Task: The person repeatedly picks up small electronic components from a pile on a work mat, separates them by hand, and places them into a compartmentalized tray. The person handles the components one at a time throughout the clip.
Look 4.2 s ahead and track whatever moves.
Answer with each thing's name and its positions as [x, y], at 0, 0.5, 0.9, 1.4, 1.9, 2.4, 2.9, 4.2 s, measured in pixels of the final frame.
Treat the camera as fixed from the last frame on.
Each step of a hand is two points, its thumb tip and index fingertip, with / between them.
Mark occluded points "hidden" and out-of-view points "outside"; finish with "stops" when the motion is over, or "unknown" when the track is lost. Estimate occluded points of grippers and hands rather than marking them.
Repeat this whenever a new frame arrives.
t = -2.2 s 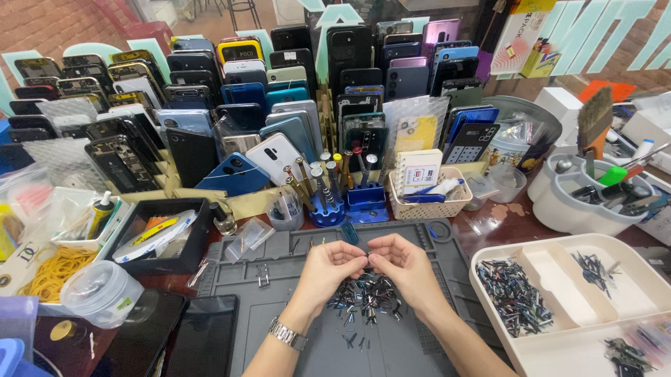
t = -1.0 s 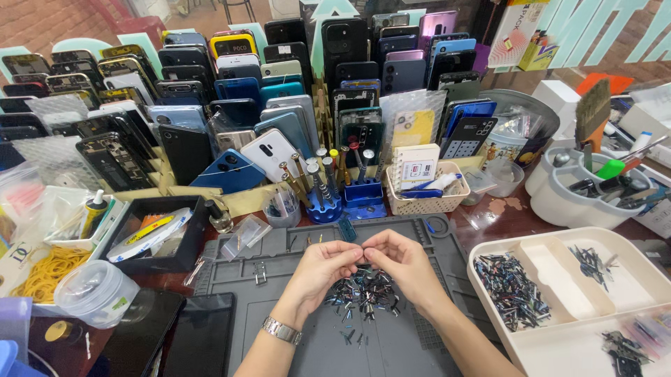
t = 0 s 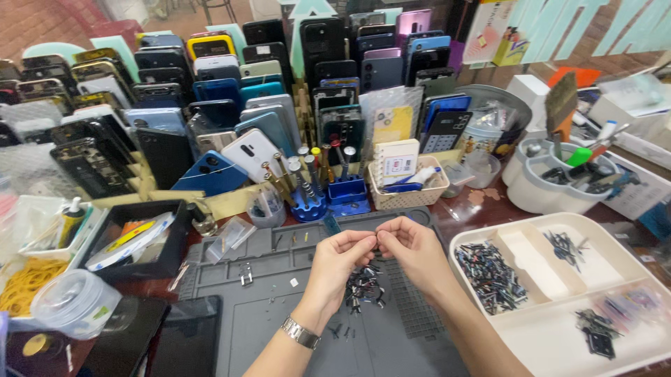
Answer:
small phone button component: [376, 234] [504, 255] hidden hidden hidden hidden hidden hidden
small phone button component: hidden hidden hidden hidden [366, 266] [361, 246] [361, 252] hidden
left hand: [371, 240]/[376, 236] [504, 268]/[498, 263] [472, 258]/[467, 252] [360, 277]/[354, 266] [355, 271]/[350, 268] [355, 251]/[357, 247] [352, 250]/[351, 247] [456, 255]/[455, 246]
right hand: [381, 234]/[377, 233] [509, 261]/[510, 258] [480, 253]/[484, 237] [375, 271]/[381, 265] [373, 265]/[380, 263] [367, 254]/[359, 246] [366, 251]/[362, 251] [463, 266]/[465, 250]

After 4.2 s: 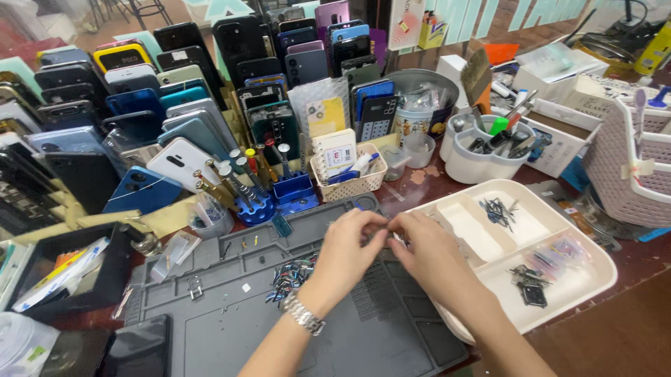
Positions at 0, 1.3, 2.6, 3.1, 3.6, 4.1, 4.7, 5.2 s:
small phone button component: hidden hidden [275, 259] [291, 251] [286, 254] [288, 253] [362, 223] [443, 239]
left hand: [384, 235]/[382, 226] [271, 280]/[268, 279] [272, 261]/[273, 250] [288, 287]/[279, 278] [282, 259]/[286, 261] [282, 257]/[289, 259] [356, 233]/[356, 229] [438, 247]/[435, 241]
right hand: [391, 244]/[392, 228] [290, 276]/[291, 269] [281, 260]/[279, 255] [292, 252]/[297, 252] [291, 252]/[292, 254] [292, 254]/[296, 251] [374, 233]/[377, 229] [429, 231]/[433, 223]

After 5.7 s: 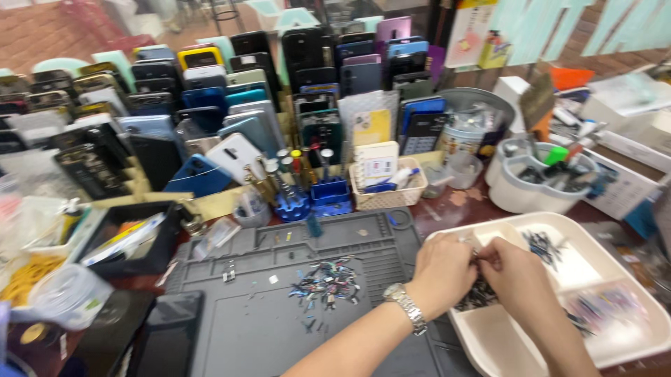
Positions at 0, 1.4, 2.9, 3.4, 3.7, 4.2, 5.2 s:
small phone button component: hidden hidden [310, 254] [319, 253] [326, 252] [318, 259] [356, 236]
left hand: [472, 266]/[467, 260] [327, 276]/[323, 264] [305, 259]/[311, 256] [310, 264]/[309, 260] [308, 280]/[306, 270] [311, 265]/[309, 264] [351, 237]/[353, 238]
right hand: [484, 265]/[485, 255] [342, 275]/[338, 260] [311, 256]/[311, 251] [322, 249]/[324, 251] [328, 253]/[331, 254] [323, 262]/[323, 263] [360, 241]/[360, 243]

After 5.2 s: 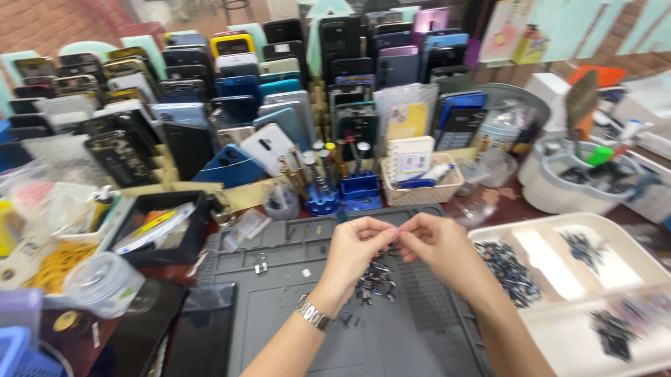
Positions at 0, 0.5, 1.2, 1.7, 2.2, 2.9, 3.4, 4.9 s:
small phone button component: [398, 230] [538, 264] hidden hidden hidden hidden hidden hidden
left hand: [395, 232]/[395, 233] [535, 263]/[533, 258] [404, 245]/[401, 241] [380, 295]/[374, 281] [376, 272]/[372, 267] [318, 264]/[316, 261] [305, 277]/[299, 272] [326, 260]/[326, 253]
right hand: [403, 236]/[400, 238] [543, 264]/[542, 268] [449, 266]/[454, 255] [405, 282]/[404, 276] [402, 286]/[407, 281] [366, 283]/[365, 271] [338, 286]/[342, 278] [335, 293]/[338, 282]

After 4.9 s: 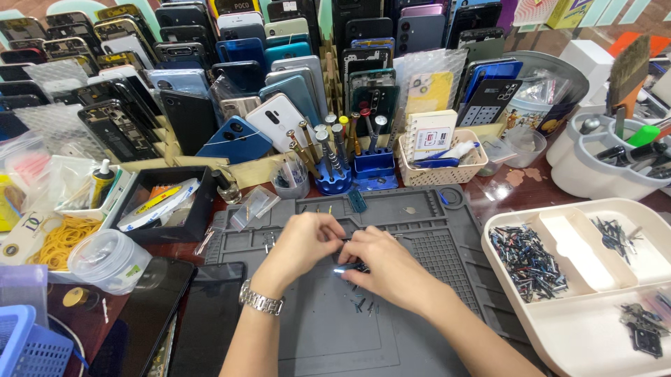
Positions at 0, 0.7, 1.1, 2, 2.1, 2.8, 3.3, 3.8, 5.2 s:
left hand: [338, 243]/[338, 235] [336, 244]/[334, 243] [333, 229]/[330, 229] [316, 213]/[315, 214] [323, 215]/[319, 218] [332, 228]/[329, 228] [307, 256]/[302, 252] [333, 245]/[331, 239] [350, 258]/[348, 256]
right hand: [348, 278]/[350, 267] [363, 276]/[363, 270] [354, 298]/[353, 291] [346, 261]/[343, 256] [360, 283]/[358, 275] [364, 296]/[367, 284] [354, 274]/[357, 267] [354, 257]/[361, 253] [371, 261]/[374, 254]

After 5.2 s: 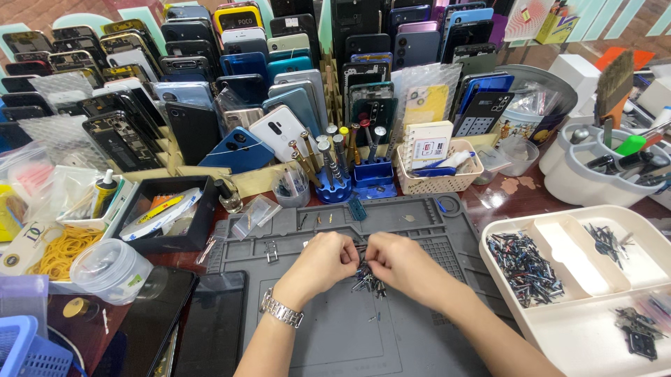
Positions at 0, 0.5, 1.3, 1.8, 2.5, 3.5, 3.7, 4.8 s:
small phone button component: [364, 261] [372, 241] [387, 241] [538, 231] hidden hidden hidden hidden
small phone button component: hidden hidden hidden hidden hidden [376, 273] [375, 262] [389, 237]
left hand: [353, 266]/[351, 264] [367, 245]/[370, 240] [384, 243]/[386, 242] [533, 236]/[528, 231] [499, 229]/[493, 222] [372, 278]/[366, 273] [368, 270]/[366, 266] [386, 241]/[387, 242]
right hand: [374, 268]/[377, 261] [377, 243]/[379, 242] [392, 241]/[391, 234] [546, 234]/[538, 229] [523, 230]/[522, 218] [381, 272]/[386, 265] [381, 265]/[386, 261] [392, 235]/[390, 238]

